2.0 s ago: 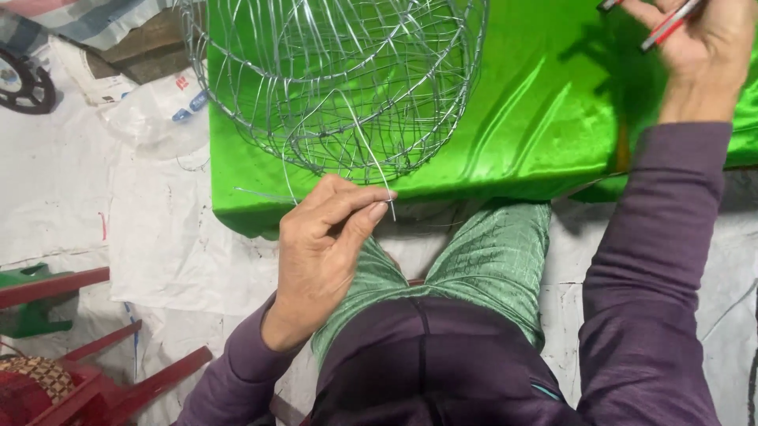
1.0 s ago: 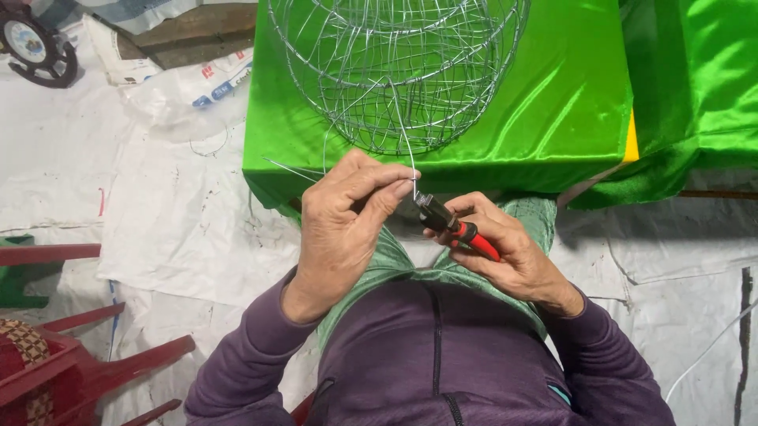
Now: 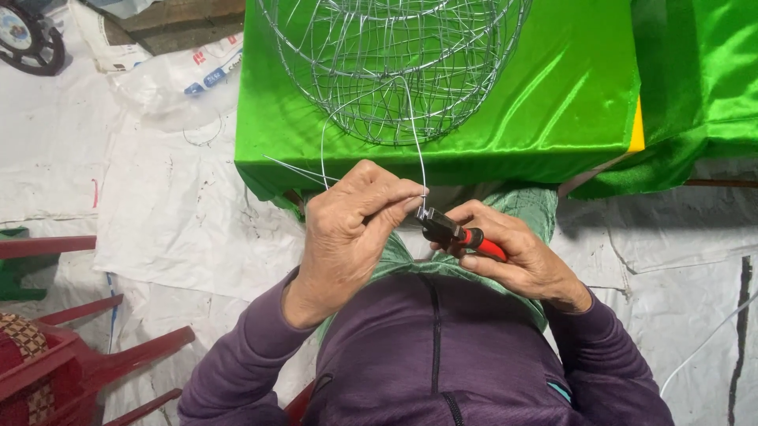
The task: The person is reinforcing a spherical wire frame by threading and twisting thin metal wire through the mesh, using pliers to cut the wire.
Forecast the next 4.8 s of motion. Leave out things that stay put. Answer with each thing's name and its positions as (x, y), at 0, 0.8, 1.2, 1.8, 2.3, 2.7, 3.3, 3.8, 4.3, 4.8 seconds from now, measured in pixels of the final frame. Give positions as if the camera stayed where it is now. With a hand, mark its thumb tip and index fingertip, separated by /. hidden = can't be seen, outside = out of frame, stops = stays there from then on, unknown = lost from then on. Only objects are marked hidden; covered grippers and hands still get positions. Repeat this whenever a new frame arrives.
red and black pliers: (459, 235) (462, 247) (462, 252) (469, 282) (479, 245) (445, 226) (454, 231) (468, 226) (453, 260) (450, 268)
bent metal wire loop: (377, 130) (373, 147) (375, 149) (390, 157) (355, 141) (367, 146) (363, 144) (354, 142) (369, 147) (380, 149)
left hand: (416, 198)/(424, 189) (419, 220)/(424, 211) (422, 228)/(429, 218) (417, 244)/(436, 242) (397, 205)/(397, 195) (399, 204)/(400, 203) (407, 211)/(403, 211) (398, 206)/(402, 195) (407, 224)/(411, 210) (400, 227)/(414, 224)
right hand: (457, 259)/(437, 250) (456, 268)/(450, 261) (460, 275)/(451, 271) (481, 294)/(484, 315) (486, 279)/(463, 273) (445, 258)/(423, 228) (455, 268)/(428, 230) (464, 259)/(439, 232) (477, 284)/(450, 285) (476, 284)/(443, 293)

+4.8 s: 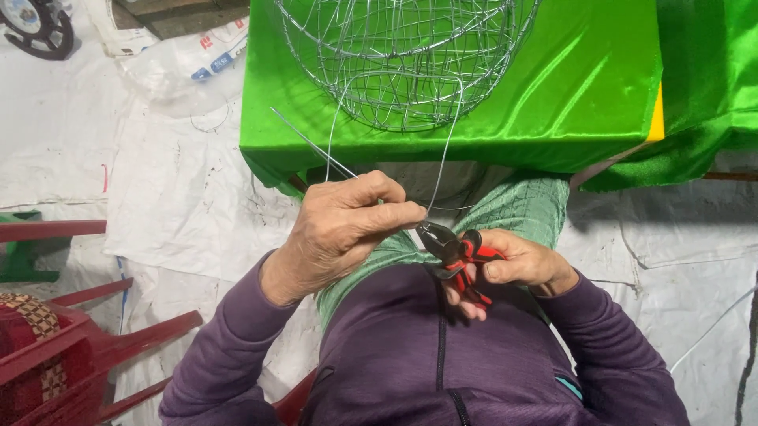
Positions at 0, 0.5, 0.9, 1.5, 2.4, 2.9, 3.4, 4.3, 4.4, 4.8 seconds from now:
red and black pliers: (458, 258) (463, 285) (483, 239) (452, 212) (454, 216) (454, 208) (459, 216) (459, 235) (461, 237) (465, 244)
bent metal wire loop: (388, 133) (413, 156) (390, 123) (369, 131) (364, 122) (372, 121) (368, 117) (359, 130) (360, 131) (357, 136)
left hand: (407, 214)/(422, 211) (422, 229)/(440, 231) (414, 178)/(425, 172) (389, 193)/(391, 187) (404, 196)/(403, 192) (407, 181)/(404, 177) (412, 193)/(412, 194) (412, 219)/(406, 224) (413, 224)/(409, 225) (414, 238)/(411, 232)
right hand: (484, 274)/(450, 283) (484, 284)/(475, 320) (505, 274)/(482, 275) (459, 258)/(437, 228) (465, 269)/(430, 226) (467, 265)/(426, 213) (465, 261)/(431, 221) (463, 269)/(438, 232) (463, 270)/(439, 237) (460, 276)/(442, 252)

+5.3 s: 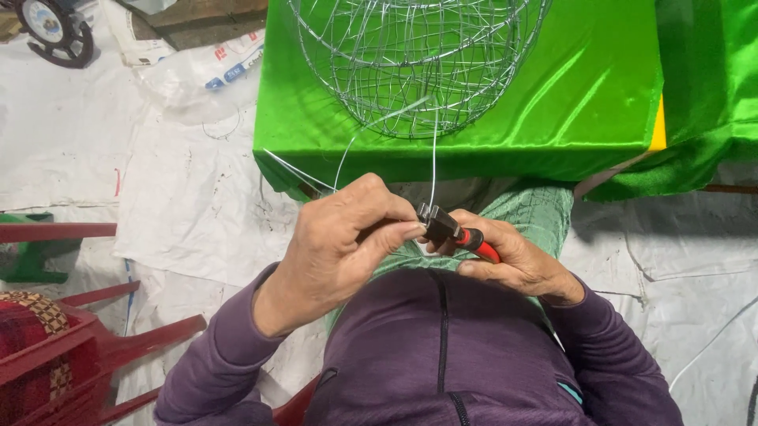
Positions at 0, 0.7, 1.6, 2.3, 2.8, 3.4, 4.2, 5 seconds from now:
red and black pliers: (462, 235) (464, 229) (464, 236) (474, 223) (470, 227) (468, 228) (466, 229) (596, 84)
bent metal wire loop: (388, 149) (373, 139) (396, 133) (396, 135) (387, 136) (388, 135) (393, 135) (331, 50)
left hand: (420, 225)/(416, 224) (422, 215)/(414, 214) (426, 208)/(421, 212) (431, 209)/(426, 200) (430, 214)/(413, 214) (425, 206)/(415, 207) (428, 206)/(427, 203) (406, 109)/(415, 94)
right hand: (458, 270)/(430, 243) (470, 262)/(444, 224) (460, 268)/(436, 242) (475, 257)/(447, 218) (475, 256)/(450, 232) (474, 252)/(455, 235) (466, 253)/(450, 237) (577, 116)/(599, 101)

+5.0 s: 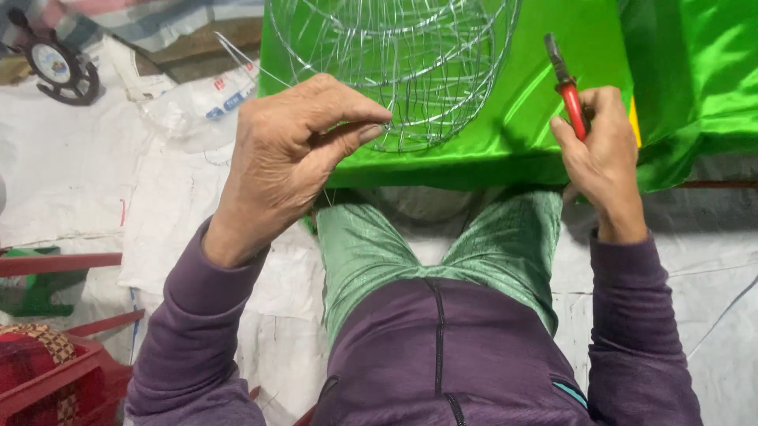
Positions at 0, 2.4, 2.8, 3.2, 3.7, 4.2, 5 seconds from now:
red and black pliers: (570, 95) (556, 108) stops
bent metal wire loop: (314, 80) hidden (333, 7) outside (368, 16) (348, 141) (361, 146)
right hand: (556, 125)/(575, 111) (305, 71)/(258, 45) outside outside outside (428, 100)/(437, 97) (418, 188)/(456, 58)

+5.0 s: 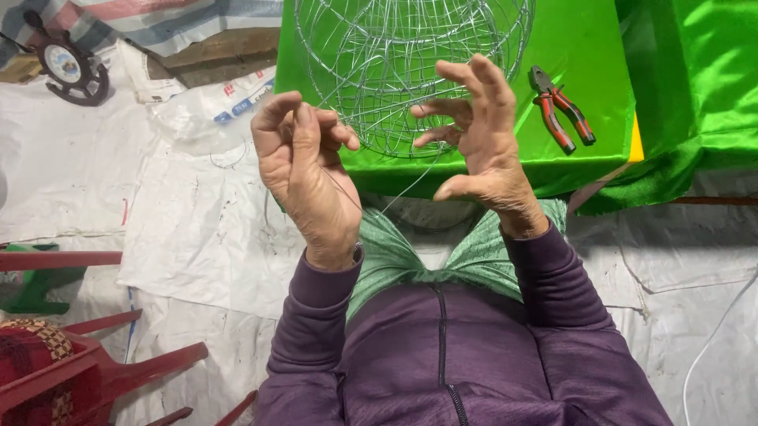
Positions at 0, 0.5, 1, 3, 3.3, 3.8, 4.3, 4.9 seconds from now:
bent metal wire loop: (381, 148) (298, 158) (338, 195) (384, 210) (446, 226) (452, 230) (450, 211) (463, 208)
left hand: (304, 111)/(296, 100) (156, 172)/(146, 141) (250, 197)/(240, 179) (324, 163)/(324, 145) (387, 172)/(383, 156) (387, 173)/(381, 158) (370, 165)/(364, 151) (400, 167)/(412, 156)
right hand: (433, 190)/(477, 66) (347, 225)/(335, 159) (431, 210)/(428, 203) unknown

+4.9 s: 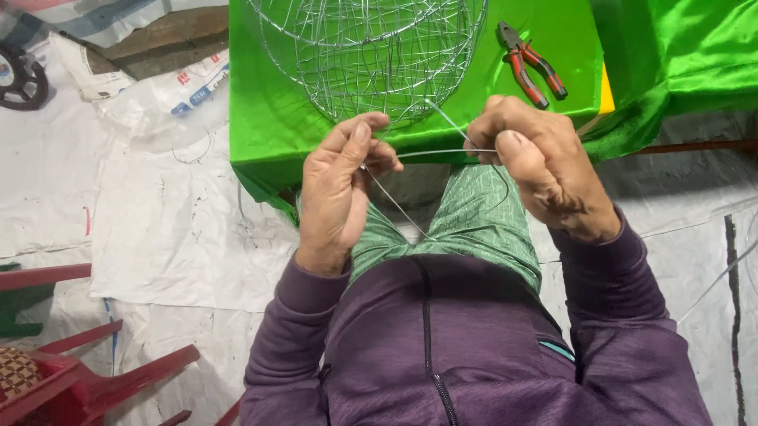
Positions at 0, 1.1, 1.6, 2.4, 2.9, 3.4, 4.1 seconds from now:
bent metal wire loop: (436, 166) (398, 150) (420, 160) (405, 156) (403, 173) (324, 141) (343, 127)
left hand: (366, 128)/(379, 117) (321, 133)/(333, 125) (392, 140)/(399, 129) (354, 152)/(372, 138) (390, 167)/(384, 132) (297, 85)/(301, 69) (311, 93)/(318, 85)
right hand: (501, 141)/(471, 157) (451, 147)/(451, 128) (429, 175)/(420, 139) (424, 172)/(403, 162) (404, 150)/(395, 152) (394, 217)/(344, 115) (383, 145)/(363, 136)

